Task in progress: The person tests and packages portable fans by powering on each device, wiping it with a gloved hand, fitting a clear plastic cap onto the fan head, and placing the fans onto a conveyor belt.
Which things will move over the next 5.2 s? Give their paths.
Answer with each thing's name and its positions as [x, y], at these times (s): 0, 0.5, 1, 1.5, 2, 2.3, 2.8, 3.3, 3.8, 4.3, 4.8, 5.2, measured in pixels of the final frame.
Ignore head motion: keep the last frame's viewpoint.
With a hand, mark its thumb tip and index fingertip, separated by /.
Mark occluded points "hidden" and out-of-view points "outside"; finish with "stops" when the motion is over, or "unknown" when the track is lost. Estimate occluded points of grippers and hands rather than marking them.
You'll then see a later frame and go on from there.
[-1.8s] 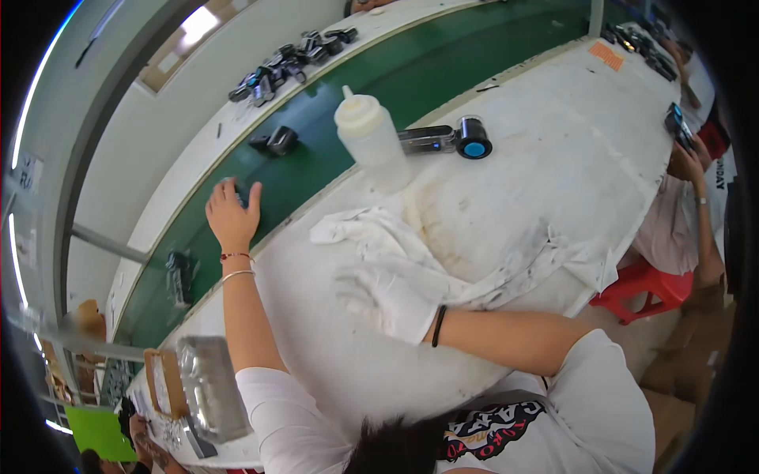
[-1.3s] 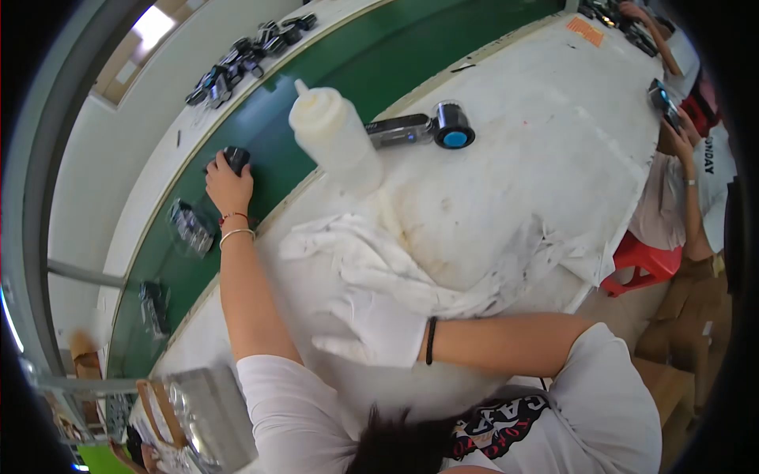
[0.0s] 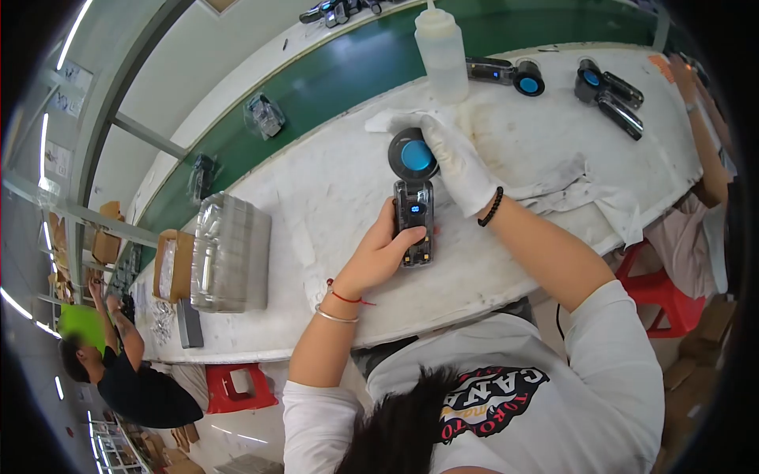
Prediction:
black handheld fan with blue center: [414, 196] [412, 193] [412, 197] [416, 202] [418, 201] [417, 190] [358, 198] [318, 237] [318, 237] [318, 237] [313, 231] [291, 117]
black handheld fan with blue center: [611, 109] [611, 109] [611, 109] [611, 109] [611, 109] [611, 109] [611, 109] [611, 109] [608, 108] [498, 76] [397, 159] [404, 154]
clear plastic fan cover: hidden hidden hidden hidden hidden hidden hidden [215, 226] [211, 233] [205, 258] [307, 228] [291, 113]
left hand: [419, 231]/[421, 202] [419, 231]/[414, 205] [421, 233]/[426, 204] [412, 215]/[399, 181] [417, 219]/[402, 180] [435, 231]/[399, 174] [351, 210]/[358, 187] [216, 258]/[211, 253] [222, 264]/[210, 272] [292, 222]/[286, 228] [342, 303]/[335, 247] [305, 157]/[295, 116]
right hand: [415, 129]/[400, 123] [403, 145]/[395, 122] [401, 154]/[400, 108] [399, 147]/[393, 130] [410, 133]/[397, 129] [410, 137]/[405, 124] [403, 151]/[400, 125] [553, 73]/[581, 32] [605, 124]/[610, 105] [490, 108]/[493, 76] [397, 186]/[397, 128] [403, 190]/[409, 154]

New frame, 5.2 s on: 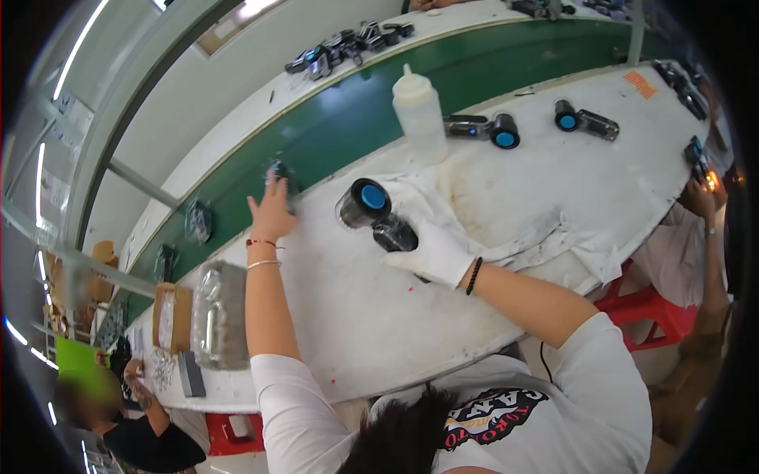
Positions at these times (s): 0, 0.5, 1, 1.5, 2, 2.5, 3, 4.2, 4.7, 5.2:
black handheld fan with blue center: [280, 182] [194, 254] stops
black handheld fan with blue center: [387, 225] [387, 232] [407, 274] [379, 263] [374, 248] [325, 299] [325, 299] [311, 230] [262, 187] [262, 187]
black handheld fan with blue center: [587, 121] [587, 121] [587, 121] [587, 121] [587, 121] [581, 118] [552, 106] [382, 232] [385, 244] [403, 262]
clear plastic fan cover: [280, 180] [194, 254] stops
clear plastic fan cover: hidden hidden hidden hidden hidden [206, 325] [211, 304] [311, 226] [262, 187] [262, 187]
left hand: [295, 222]/[284, 181] [420, 298]/[383, 237] [420, 301]/[407, 262] [327, 279]/[365, 252] [336, 281]/[357, 250] [248, 336]/[225, 324] [230, 327]/[220, 327] [327, 280]/[323, 228] [392, 281]/[372, 239] [412, 302]/[384, 261]
right hand: [387, 261]/[392, 224] [379, 257]/[386, 228] [397, 228]/[389, 205] [396, 209]/[382, 197] [392, 215]/[390, 188] [588, 127]/[592, 101] [557, 133]/[562, 112] [386, 261]/[389, 243] [386, 243]/[387, 252] [438, 195]/[394, 196]

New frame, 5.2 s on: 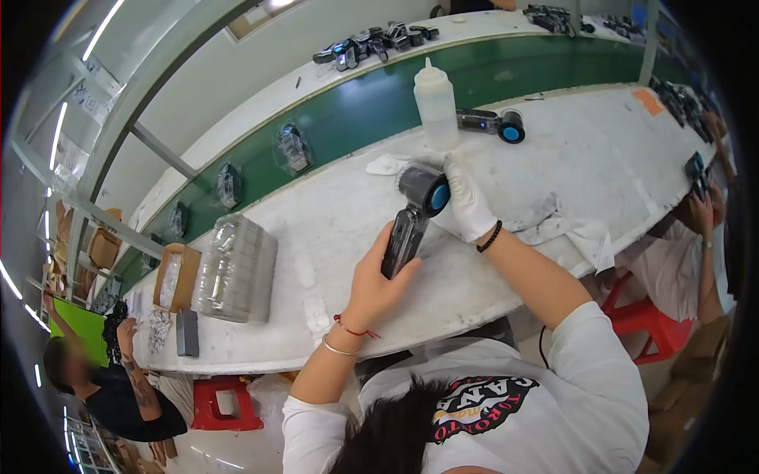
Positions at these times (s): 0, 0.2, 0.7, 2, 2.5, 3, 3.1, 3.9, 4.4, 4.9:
black handheld fan with blue center: [412, 220] [407, 224] [385, 241] [338, 253] [339, 245] [329, 185] [316, 143] [262, 163] stops
clear plastic fan cover: hidden hidden hidden [226, 251] [340, 240] [329, 181] [317, 141] [262, 163] stops
left hand: [416, 261]/[394, 221] [392, 247]/[401, 236] [371, 258]/[386, 222] [230, 276]/[221, 277] [361, 273]/[362, 243] [334, 231]/[338, 192] [332, 181]/[331, 148] [423, 393]/outside [373, 409]/outside outside
right hand: [446, 158]/[409, 162] [417, 183]/[412, 155] [401, 194]/[399, 168] [405, 233]/[400, 217] [411, 236]/[404, 219] [408, 248]/[405, 233] [409, 240]/[404, 226] [403, 238]/[399, 229] stops

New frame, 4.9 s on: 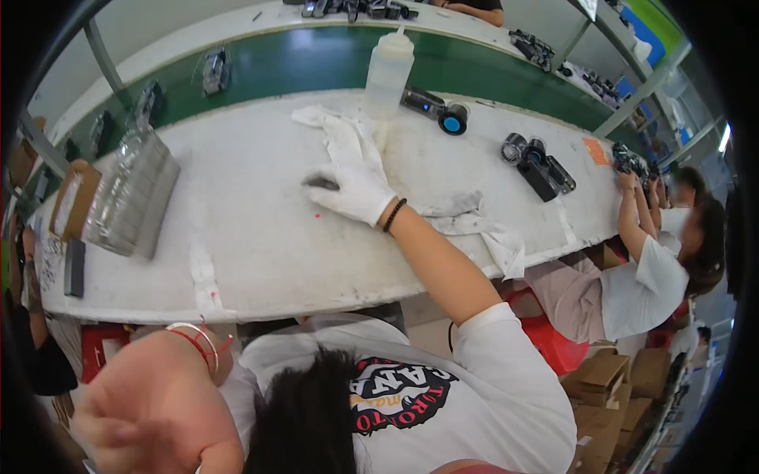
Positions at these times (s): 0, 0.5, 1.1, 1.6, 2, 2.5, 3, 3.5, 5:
black handheld fan with blue center: [529, 169] [529, 169] [407, 90] [282, 177] [306, 195] [303, 175] [280, 175] [273, 176] [274, 174]
black handheld fan with blue center: [553, 168] [553, 168] [553, 168] [553, 168] [553, 168] [553, 168] [553, 168] [553, 168] [366, 136]
clear plastic fan cover: hidden hidden hidden hidden hidden hidden hidden [120, 178] [273, 170]
right hand: [311, 192]/[309, 183] [505, 146]/[511, 137] [406, 133]/[428, 93] [281, 170]/[300, 122] [315, 156]/[319, 123] [316, 144]/[323, 120] [316, 146]/[313, 120] [516, 129]/[521, 113] [349, 124]/[367, 112]

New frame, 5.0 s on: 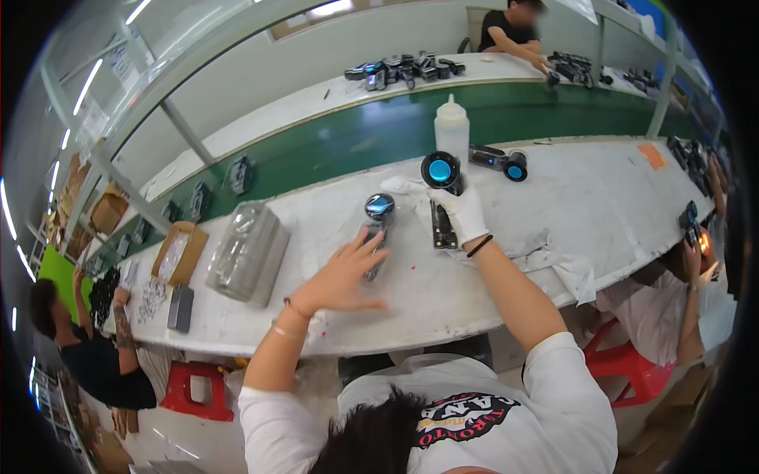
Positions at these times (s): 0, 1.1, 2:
black handheld fan with blue center: [376, 235] [301, 160] [301, 160]
black handheld fan with blue center: [442, 198] [414, 224] [400, 239]
clear plastic fan cover: [376, 231] [301, 160] [301, 160]
left hand: [386, 294]/[391, 251] [425, 261]/[396, 218] [384, 222]/[420, 236]
right hand: [428, 190]/[440, 177] [402, 211]/[412, 187] [411, 201]/[409, 187]

